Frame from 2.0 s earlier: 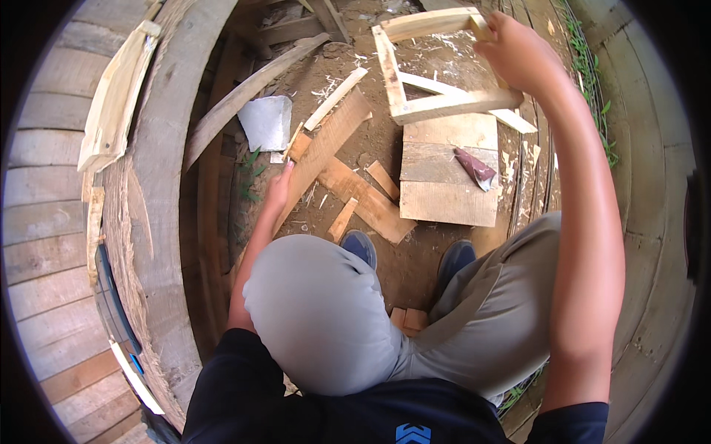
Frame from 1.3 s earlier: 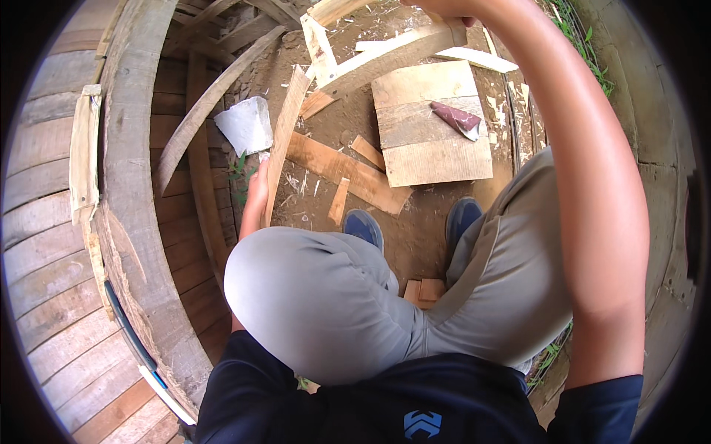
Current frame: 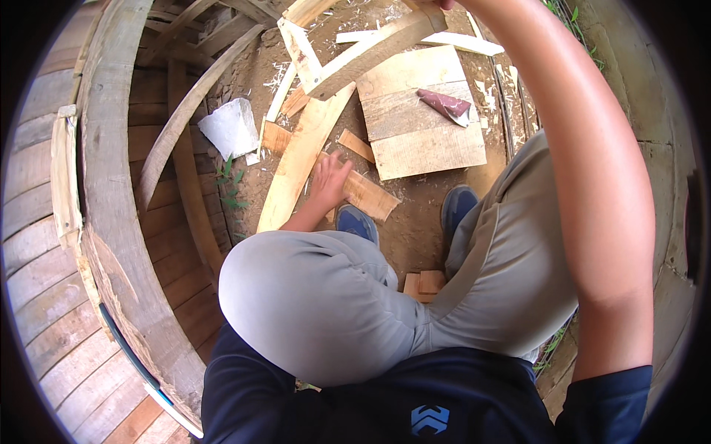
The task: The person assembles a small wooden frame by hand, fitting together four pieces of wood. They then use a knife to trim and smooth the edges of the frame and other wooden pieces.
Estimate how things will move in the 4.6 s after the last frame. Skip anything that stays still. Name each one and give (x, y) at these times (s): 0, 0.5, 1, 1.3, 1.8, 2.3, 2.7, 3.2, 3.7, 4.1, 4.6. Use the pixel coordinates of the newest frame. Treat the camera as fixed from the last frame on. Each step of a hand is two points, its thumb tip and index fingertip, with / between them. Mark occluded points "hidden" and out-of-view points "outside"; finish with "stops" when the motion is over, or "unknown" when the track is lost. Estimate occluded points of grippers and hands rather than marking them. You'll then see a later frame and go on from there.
small square wooden frame: (361, 39) (370, 18) outside outside outside outside outside outside outside outside outside
wide thin orange-brown board: (333, 172) (328, 155) (222, 66) (228, 24) (302, 22) (250, 22) (272, 28) outside (279, 28) (322, 52) (330, 70)
left hand: (350, 194)/(353, 162) (330, 162)/(326, 152) (185, 68)/(183, 62) (209, 20)/(190, 22) (309, 32)/(296, 29) (283, 33)/(271, 21) (293, 34)/(286, 16) outside outside outside (221, 5)/outside

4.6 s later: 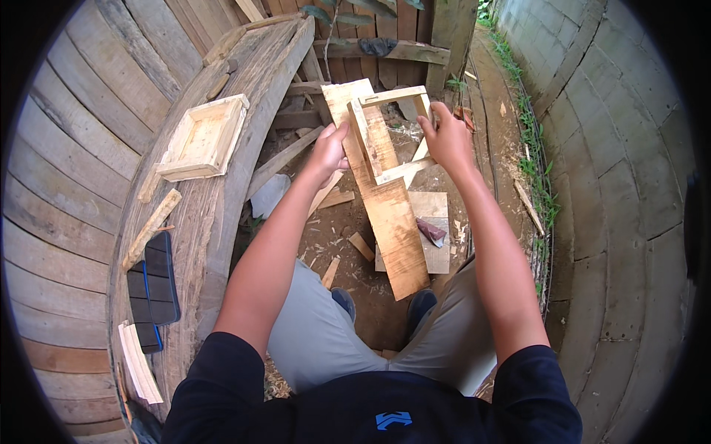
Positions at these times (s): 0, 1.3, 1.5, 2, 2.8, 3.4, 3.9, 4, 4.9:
small square wooden frame: (392, 133) (412, 135) (422, 136) (428, 134) (430, 136) (437, 138) (456, 138) (454, 139) (434, 143)
wide thin orange-brown board: (381, 189) (395, 174) (395, 163) (397, 164) (400, 167) (409, 167) (417, 168) (416, 169) (406, 176)
left hand: (344, 121)/(354, 125) (380, 123)/(383, 114) (390, 122)/(392, 110) (398, 126)/(394, 105) (399, 125)/(398, 105) (436, 162)/(414, 124) (440, 169)/(415, 121) (438, 169)/(414, 121) (427, 157)/(405, 117)
right hand: (422, 119)/(431, 112) (409, 122)/(414, 110) (416, 115)/(418, 102) (417, 117)/(413, 100) (412, 118)/(411, 103) (425, 120)/(422, 116) (441, 120)/(430, 117) (443, 118)/(430, 115) (420, 122)/(414, 121)

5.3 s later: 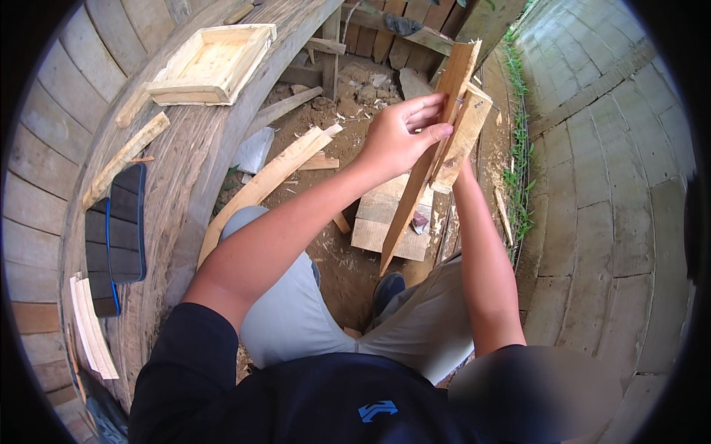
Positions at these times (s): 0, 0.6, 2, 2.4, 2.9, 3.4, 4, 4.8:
small square wooden frame: (463, 137) (478, 148) (419, 116) (420, 117) (421, 116) (422, 117) (424, 117) (427, 120)
wide thin orange-brown board: (431, 155) (438, 157) (398, 153) stops
left hand: (451, 130)/(441, 97) (466, 156)/(458, 110) (397, 89)/(423, 81) (396, 90)/(432, 90) (397, 89)/(432, 92) (398, 91)/(435, 97) stops
right hand: (442, 111)/(433, 107) (448, 115)/(427, 102) (440, 103)/(444, 93) (437, 104)/(440, 94) (440, 105)/(444, 95) stops

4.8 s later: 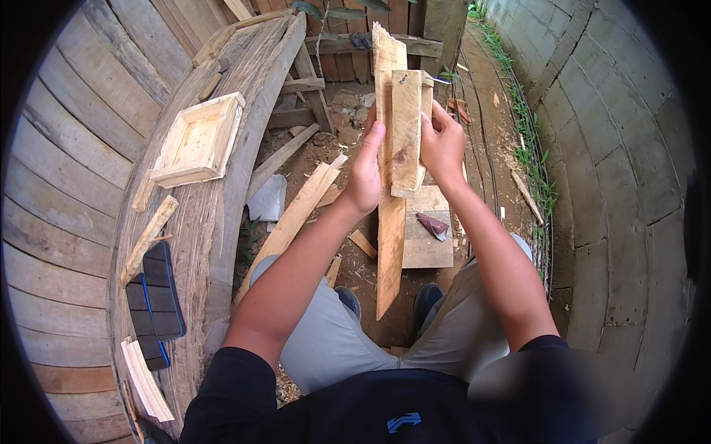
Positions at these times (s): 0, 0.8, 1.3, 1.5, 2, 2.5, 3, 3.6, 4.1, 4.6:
small square wooden frame: (410, 132) (409, 131) (411, 132) (410, 131) (413, 132) (412, 132) (407, 134) (427, 129) (447, 132) (400, 130)
wide thin orange-brown board: (388, 175) (387, 175) (388, 176) (388, 175) (388, 174) (388, 175) (388, 176) (396, 148) (416, 131) (400, 191)
left hand: (369, 119)/(407, 110) (366, 119)/(402, 108) (368, 119)/(406, 110) (368, 120)/(405, 110) (368, 119)/(403, 108) (367, 119)/(403, 108) (371, 119)/(406, 114) (399, 145)/(410, 112) (411, 184)/(420, 131) (357, 117)/(389, 111)
right hand: (419, 113)/(424, 102) (419, 113)/(424, 101) (419, 113)/(422, 102) (419, 112)/(421, 103) (420, 111)/(424, 103) (419, 112)/(423, 101) (418, 112)/(419, 101) (437, 106)/(449, 89) (454, 108)/(471, 81) (435, 112)/(444, 116)

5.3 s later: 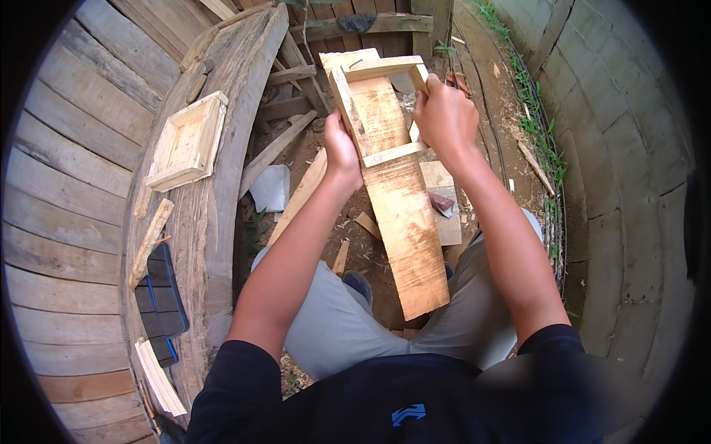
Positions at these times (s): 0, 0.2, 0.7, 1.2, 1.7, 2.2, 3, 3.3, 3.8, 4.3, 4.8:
small square wooden frame: (381, 110) (380, 110) (380, 110) (382, 109) (379, 105) (443, 66) (403, 90) (402, 91) (382, 113) (392, 107) (397, 105)
wide thin orange-brown board: (391, 183) (391, 183) (391, 180) (386, 179) (383, 171) (297, 149) (341, 151) (358, 163) (375, 171) (382, 168) (382, 163)
left hand: (339, 108)/(369, 99) (338, 108)/(370, 100) (339, 108)/(368, 98) (336, 108)/(365, 98) (329, 98)/(360, 92) (306, 91)/(307, 110) (301, 86)/(329, 93) (313, 90)/(334, 90) (326, 94)/(343, 95) (333, 88)/(358, 87) (337, 87)/(359, 88)
right hand: (423, 93)/(431, 95) (422, 93)/(430, 94) (421, 94)/(430, 95) (421, 93)/(431, 95) (419, 84)/(427, 86) (450, 64)/(451, 60) (426, 73)/(432, 66) (429, 83)/(436, 80) (415, 96)/(425, 97) (415, 89)/(425, 87) (415, 88)/(426, 78)

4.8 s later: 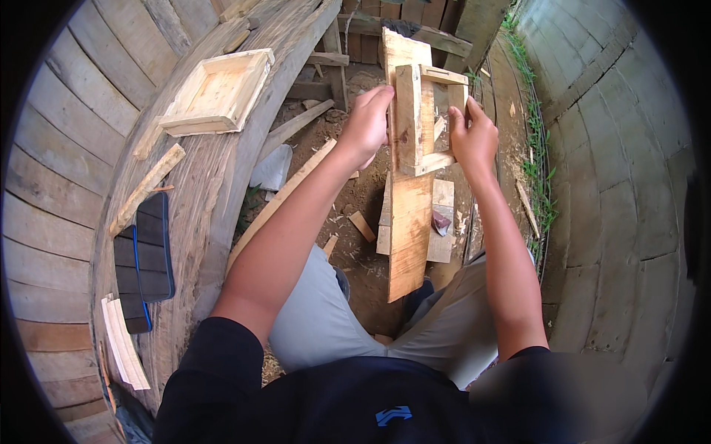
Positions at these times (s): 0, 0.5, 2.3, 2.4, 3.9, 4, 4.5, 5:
right hand: (454, 108)/(465, 102) (458, 106)/(474, 97) (461, 106)/(472, 98) (461, 106)/(472, 98) (463, 102)/(469, 102) (463, 102)/(469, 102) (467, 105)/(477, 97) (467, 103)/(481, 93)

